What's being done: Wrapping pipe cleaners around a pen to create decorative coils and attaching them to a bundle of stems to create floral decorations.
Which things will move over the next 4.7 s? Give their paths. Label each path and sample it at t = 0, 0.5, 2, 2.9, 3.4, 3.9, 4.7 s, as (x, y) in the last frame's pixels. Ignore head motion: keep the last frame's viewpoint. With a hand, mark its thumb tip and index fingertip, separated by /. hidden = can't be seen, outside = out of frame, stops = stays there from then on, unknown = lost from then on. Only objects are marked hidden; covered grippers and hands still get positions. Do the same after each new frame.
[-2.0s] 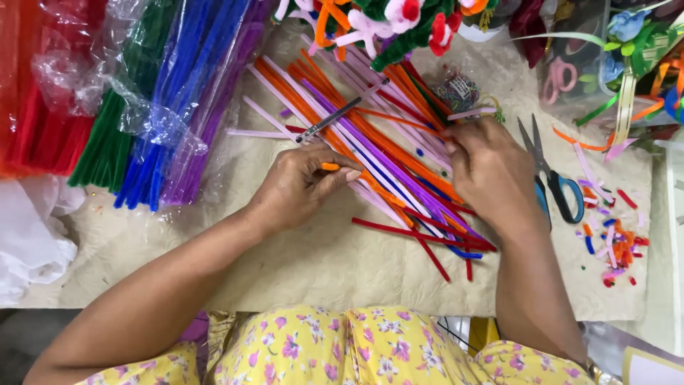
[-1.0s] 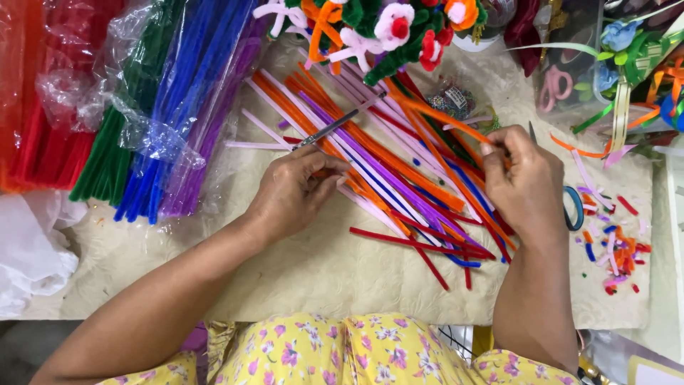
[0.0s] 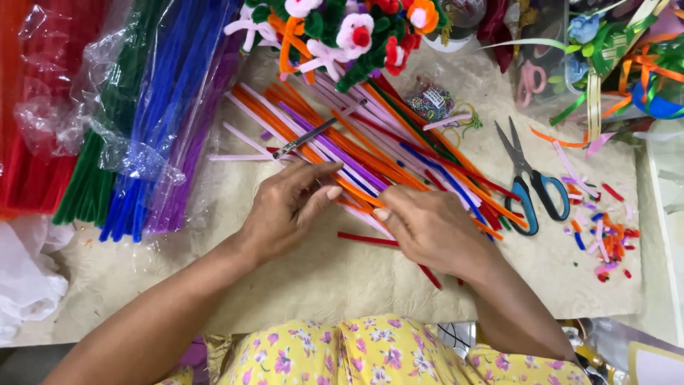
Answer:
light pink pipe cleaner: hidden hidden hidden hidden (363, 160) (403, 165) (426, 184)
long orange pipe cleaner: (369, 199) (377, 178) (369, 142) hidden hidden hidden hidden
left hand: (337, 188)/(341, 167) (318, 181)/(318, 165) (314, 190)/(311, 186) (312, 181)/(318, 163) (315, 185)/(322, 159) (311, 172)/(312, 148) (310, 173)/(317, 159)
right hand: (382, 213)/(390, 218) (414, 192)/(413, 200) (392, 146)/(389, 137) (372, 184)/(361, 171) (384, 180)/(383, 167) (466, 190)/(460, 191) (480, 198)/(478, 199)

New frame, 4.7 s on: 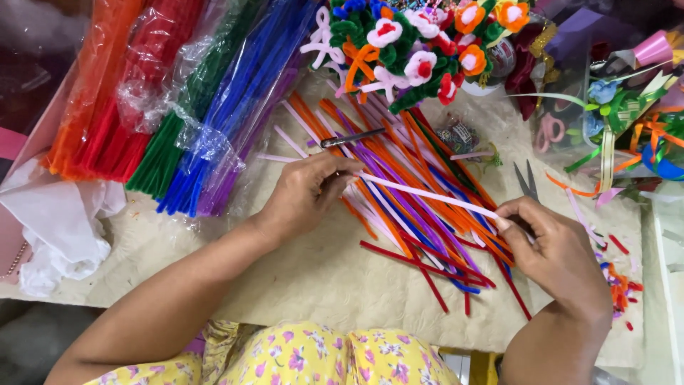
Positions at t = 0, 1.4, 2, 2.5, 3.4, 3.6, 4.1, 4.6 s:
black and clear pen: (359, 136) (359, 136) (359, 136) (358, 139) (454, 204) (486, 211) (475, 212) (474, 211)
light pink pipe cleaner: (454, 202) (428, 181) (447, 170) (460, 164) (467, 191) (478, 184) (486, 192) (489, 188)
left hand: (350, 178)/(360, 167) (347, 174)/(357, 164) (332, 165)/(338, 143) (327, 146)/(328, 137) (406, 153)/(446, 159) (423, 142)/(456, 156) (443, 176)/(447, 170) (434, 188)/(459, 170)
right hand: (501, 223)/(498, 224) (436, 193)/(429, 184) (463, 189)/(454, 183) (471, 173)/(465, 172) (489, 186)/(474, 177) (511, 179)/(494, 167) (514, 189)/(498, 175) (513, 180)/(498, 170)

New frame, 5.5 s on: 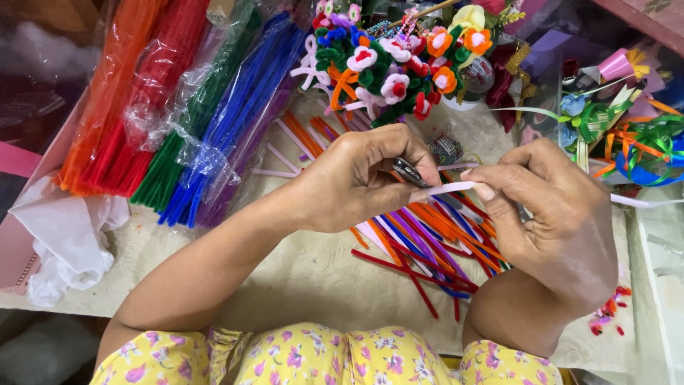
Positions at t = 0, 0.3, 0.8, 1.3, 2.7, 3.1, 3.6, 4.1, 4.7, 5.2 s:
black and clear pen: (430, 197) (439, 208) (460, 199) (425, 120) (444, 141) (423, 142) (461, 200) (427, 126) (459, 184) (421, 129)
light pink pipe cleaner: (462, 186) (464, 192) (444, 168) (409, 140) (421, 134) (423, 155) (439, 178) (417, 130) (433, 162) (414, 131)
left hand: (424, 193)/(434, 182) (427, 196)/(439, 189) (432, 183)/(440, 158) (407, 126)/(409, 112) (412, 140)/(412, 118) (400, 140)/(418, 127) (423, 178)/(430, 157) (393, 125)/(400, 118) (415, 159)/(419, 142) (387, 121)/(397, 118)
right hand: (482, 178)/(469, 170) (488, 180)/(478, 173) (447, 153)/(438, 159) (410, 163)/(401, 154) (417, 157)/(397, 165) (434, 177)/(447, 193) (456, 164)/(441, 182) (415, 170)/(428, 189) (449, 160)/(430, 174) (423, 168)/(438, 190)

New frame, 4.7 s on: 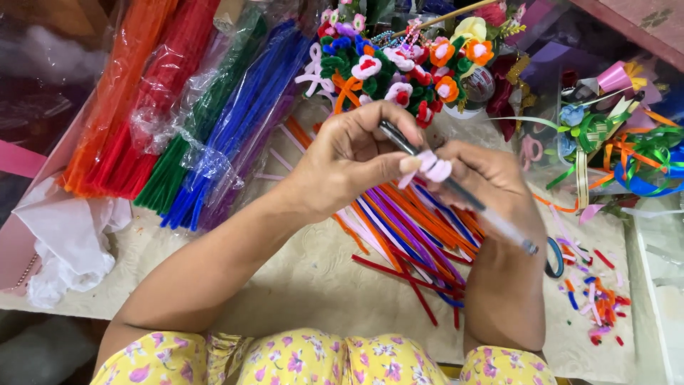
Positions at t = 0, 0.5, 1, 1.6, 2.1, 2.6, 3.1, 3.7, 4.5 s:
black and clear pen: (457, 188) (421, 135) (417, 157) (432, 162) (458, 191) (445, 134) (450, 127) (455, 127) (422, 172)
light pink pipe cleaner: (433, 167) (414, 136) (428, 168) (434, 163) (440, 178) (425, 131) (422, 130) (424, 132) (426, 165)
left hand: (415, 163)/(419, 146) (388, 126)/(398, 123) (418, 158)/(417, 145) (421, 159)/(418, 144) (427, 173)/(424, 154) (405, 135)/(398, 126) (404, 136)/(395, 128) (407, 141)/(391, 135) (411, 178)/(438, 178)
right hand: (449, 165)/(429, 179) (423, 172)/(438, 194) (462, 170)/(455, 192) (467, 153)/(460, 171) (469, 170)/(456, 186) (433, 149)/(408, 155) (420, 150)/(406, 153) (417, 148)/(411, 147) (429, 194)/(426, 200)

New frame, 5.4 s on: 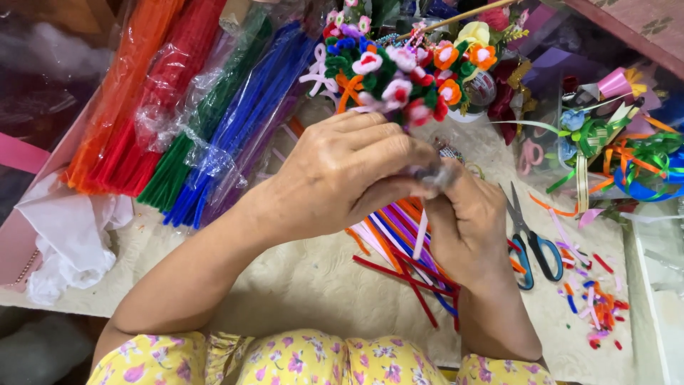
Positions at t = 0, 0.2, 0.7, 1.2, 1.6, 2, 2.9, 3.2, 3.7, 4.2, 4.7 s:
black and clear pen: (432, 176) (412, 174) (456, 192) (434, 122) (435, 125) (467, 121) (460, 169) (397, 182) (413, 180) (432, 177) (458, 174)
light pink pipe cleaner: (425, 182) (421, 180) (434, 167) (421, 147) (420, 151) (427, 151) (508, 146) (509, 134) (437, 170) (440, 159) (437, 156)
left hand: (422, 189)/(430, 159) (423, 166)/(432, 110) (432, 190)/(446, 151) (426, 156)/(395, 182) (418, 168)/(431, 119) (417, 176)/(432, 120) (411, 206)/(421, 158) (352, 194)/(361, 178) (428, 188)/(455, 152) (439, 157)/(441, 151) (423, 145)/(426, 145)
right hand: (437, 186)/(416, 182) (432, 184)/(426, 194) (450, 167)/(441, 179) (440, 162)/(435, 174) (430, 161)/(430, 183) (426, 167)/(415, 140) (493, 157)/(501, 144) (485, 145)/(489, 132) (428, 176)/(416, 169) (442, 164)/(432, 168) (499, 184)/(489, 167)

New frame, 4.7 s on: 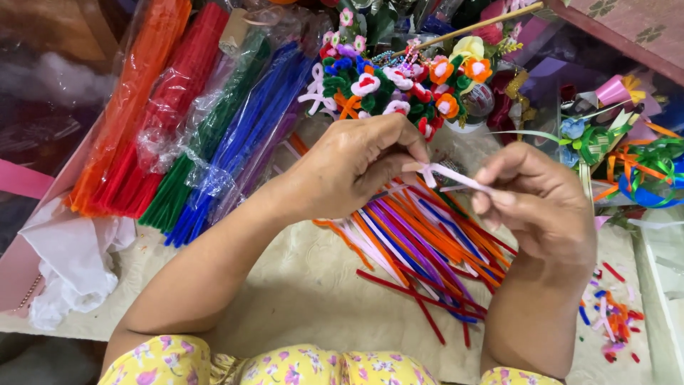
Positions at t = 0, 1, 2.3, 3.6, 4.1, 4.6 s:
light pink pipe cleaner: (432, 171) (432, 181) (433, 197) (432, 183) (437, 163) (430, 176)
left hand: (417, 162)/(420, 162) (422, 178)/(439, 169) (425, 196)/(431, 192) (427, 184)/(436, 168) (427, 164)/(446, 148) (432, 173)/(444, 164)
right hand: (496, 198)/(485, 180) (475, 175)/(483, 174) (449, 182)/(453, 165) (456, 169)/(459, 182) (469, 165)/(466, 171) (440, 171)/(440, 183)

